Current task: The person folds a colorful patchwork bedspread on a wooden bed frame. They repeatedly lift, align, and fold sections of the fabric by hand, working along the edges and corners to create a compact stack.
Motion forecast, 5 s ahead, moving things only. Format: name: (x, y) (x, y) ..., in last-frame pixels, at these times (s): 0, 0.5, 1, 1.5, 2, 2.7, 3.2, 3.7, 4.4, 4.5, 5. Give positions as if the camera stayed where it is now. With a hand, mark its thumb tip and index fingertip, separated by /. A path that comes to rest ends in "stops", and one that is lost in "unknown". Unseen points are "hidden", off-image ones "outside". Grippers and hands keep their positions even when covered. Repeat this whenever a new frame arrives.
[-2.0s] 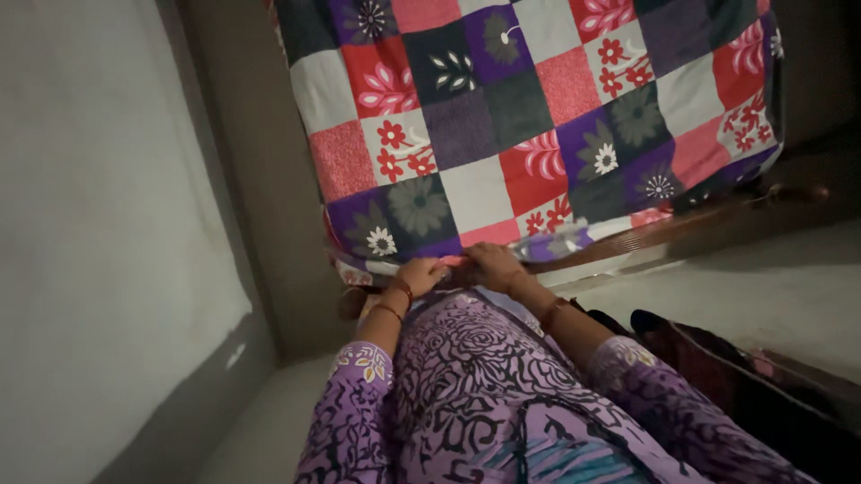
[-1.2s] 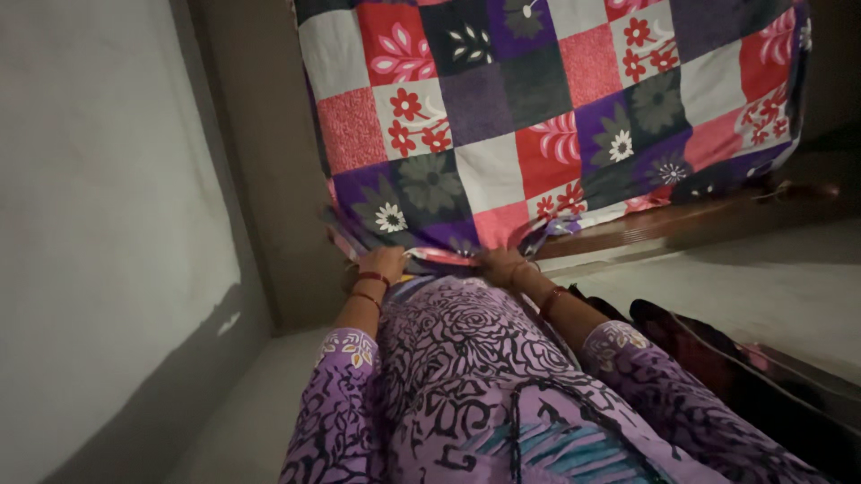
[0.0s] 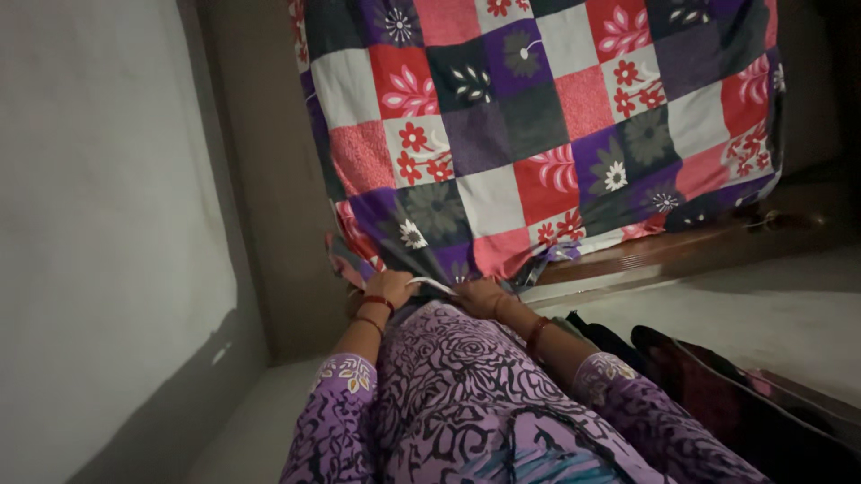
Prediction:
colorful floral patchwork bedspread: (531, 124) (532, 122) (548, 131) (558, 115) (556, 99) (531, 78) (509, 97) (498, 100) (459, 98) (447, 87) (454, 87)
left hand: (418, 282)/(407, 284) (432, 276)/(422, 274) (397, 298)/(387, 288) (389, 273)/(385, 274) (384, 261)/(392, 266) (414, 289)/(414, 291) (373, 275)/(366, 260) (373, 275)/(357, 233) (367, 264)/(356, 220) (385, 272)/(391, 236) (390, 290)/(389, 293)
right hand: (455, 301)/(460, 299) (433, 286)/(425, 252) (448, 291)/(440, 285) (455, 300)/(446, 296) (455, 287)/(449, 278) (392, 269)/(397, 269) (374, 313)/(384, 294) (368, 310)/(386, 312) (358, 295)/(372, 296) (372, 280)/(378, 271) (444, 269)/(469, 272)

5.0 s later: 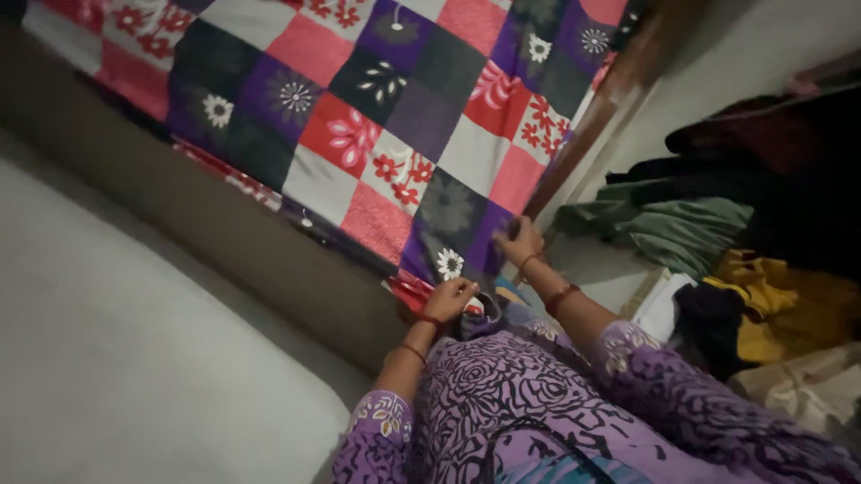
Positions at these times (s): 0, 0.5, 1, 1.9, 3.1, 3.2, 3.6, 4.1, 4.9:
colorful floral patchwork bedspread: (383, 108) (373, 81) (373, 75) (371, 14) (395, 3) (399, 5) outside outside outside
left hand: (476, 287)/(475, 289) (484, 292)/(484, 302) (483, 286)/(476, 281) (535, 201)/(531, 196) (572, 197)/(566, 199) (567, 196)/(560, 188) (554, 171)/(550, 136) (548, 168)/(542, 158) (572, 147)/(562, 148)
right hand: (494, 238)/(512, 223) (544, 182)/(540, 188) (557, 194)/(555, 200) (547, 154)/(547, 156) (566, 145)/(564, 147) (557, 144)/(558, 141) (551, 161)/(549, 163) (549, 158)/(545, 156) (604, 101)/(608, 92)

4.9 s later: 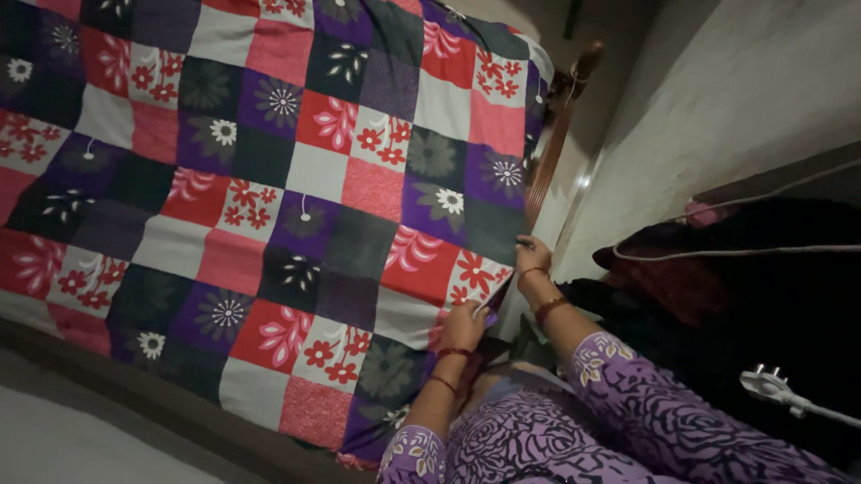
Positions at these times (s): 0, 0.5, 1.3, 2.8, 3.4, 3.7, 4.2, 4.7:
colorful floral patchwork bedspread: (282, 208) (289, 213) (296, 220) (294, 251) (305, 240) (296, 225) (300, 213) (303, 206)
left hand: (486, 309)/(479, 306) (501, 320)/(496, 314) (497, 316)/(492, 308) (471, 357)/(474, 353) (488, 337)/(489, 333) (501, 287)/(484, 261) (527, 223)/(527, 214) (522, 194)/(517, 195)
right hand: (515, 242)/(517, 233) (509, 223)/(512, 231) (548, 203)/(548, 211) (527, 221)/(536, 227) (550, 203)/(536, 196) (544, 183)/(524, 179) (535, 182)/(524, 186) (526, 170)/(518, 174)

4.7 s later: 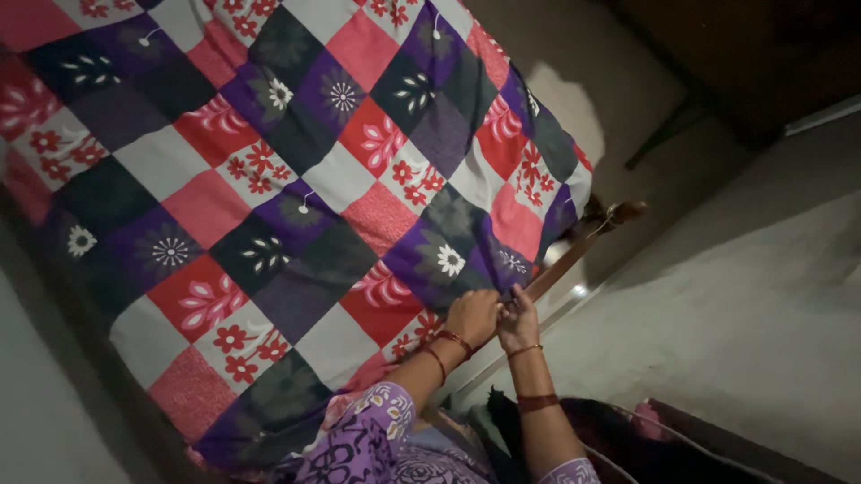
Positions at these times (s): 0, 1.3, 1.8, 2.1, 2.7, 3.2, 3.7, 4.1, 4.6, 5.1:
colorful floral patchwork bedspread: (296, 202) (315, 187) (333, 191) (330, 190) (340, 188) (355, 191) (351, 192) (345, 191) (344, 191) (355, 192)
left hand: (499, 307)/(494, 305) (536, 319)/(541, 281) (544, 294)/(544, 293) (537, 302)/(540, 302) (539, 300)/(541, 300) (558, 283)/(569, 257) (562, 278)/(576, 267) (576, 282)/(590, 274) (574, 294)/(596, 292) (581, 298)/(599, 300)
right hand: (516, 284)/(507, 283) (575, 274)/(562, 269) (571, 265)/(559, 257) (563, 244)/(552, 239) (607, 265)/(598, 253) (577, 257)/(566, 258) (582, 232)/(568, 226) (636, 260)/(624, 241) (610, 240)/(596, 235) (631, 235)/(615, 228)

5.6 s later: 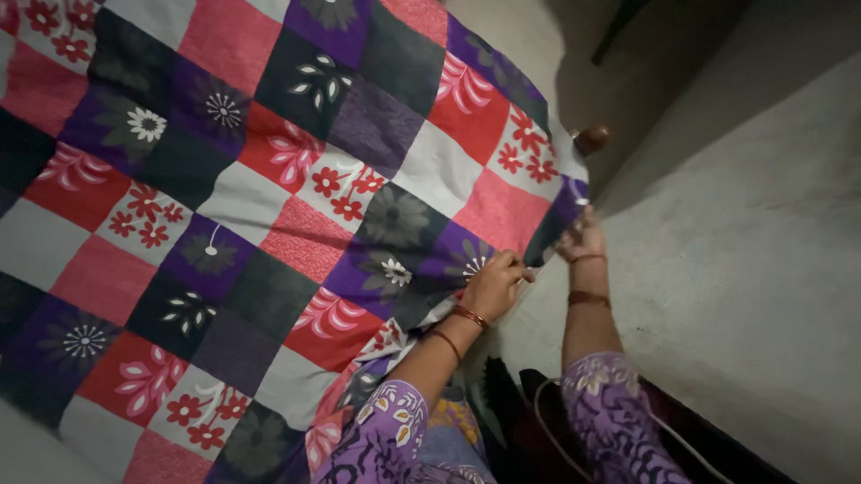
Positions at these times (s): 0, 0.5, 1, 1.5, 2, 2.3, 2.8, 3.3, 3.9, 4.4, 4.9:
colorful floral patchwork bedspread: (242, 235) (245, 232) (240, 233) (237, 237) (238, 258) (243, 265) (239, 275) (234, 275) (222, 295) (222, 283) (220, 275)
left hand: (516, 278)/(531, 280) (515, 269)/(522, 251) (478, 292)/(468, 290) (475, 322)/(465, 297) (456, 351)/(450, 339) (442, 365)/(436, 344) (426, 382)/(423, 379) (411, 398)/(408, 374) (382, 405)/(383, 397) (344, 407)/(340, 390) (366, 410)/(369, 404)
right hand: (593, 201)/(578, 196) (534, 233)/(532, 233) (534, 252)/(525, 254) (498, 272)/(500, 267) (488, 295)/(485, 308) (473, 324)/(476, 318) (463, 342)/(460, 349) (441, 346)/(446, 365) (395, 369)/(392, 377) (413, 373)/(411, 372) (395, 358)/(387, 368)

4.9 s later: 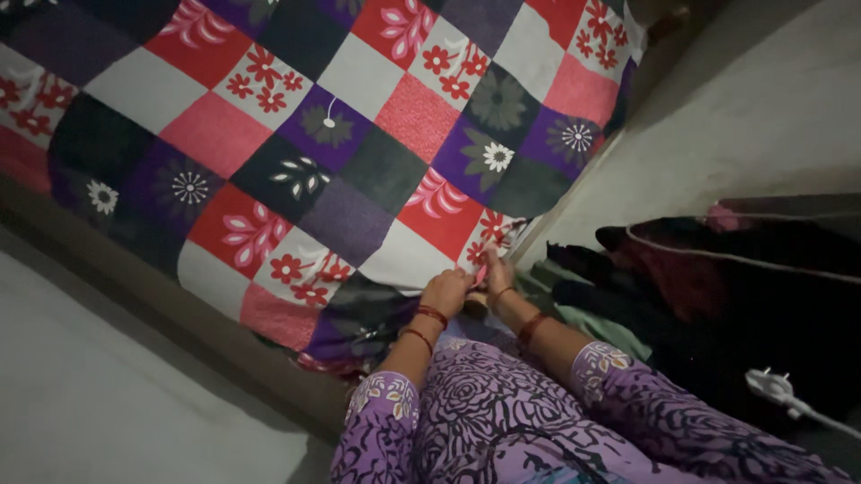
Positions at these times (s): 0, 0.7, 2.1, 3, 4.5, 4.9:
colorful floral patchwork bedspread: (336, 141) (330, 143) (319, 144) (302, 154) (307, 164) (309, 160)
left hand: (466, 287)/(468, 284) (450, 298)/(441, 299) (430, 311)/(429, 297) (403, 337)/(403, 323) (409, 310)/(403, 300) (417, 320)/(411, 305)
right hand: (492, 245)/(481, 257) (495, 258)/(487, 259) (478, 264)/(463, 273) (436, 292)/(436, 292) (444, 282)/(435, 287) (451, 278)/(445, 287)

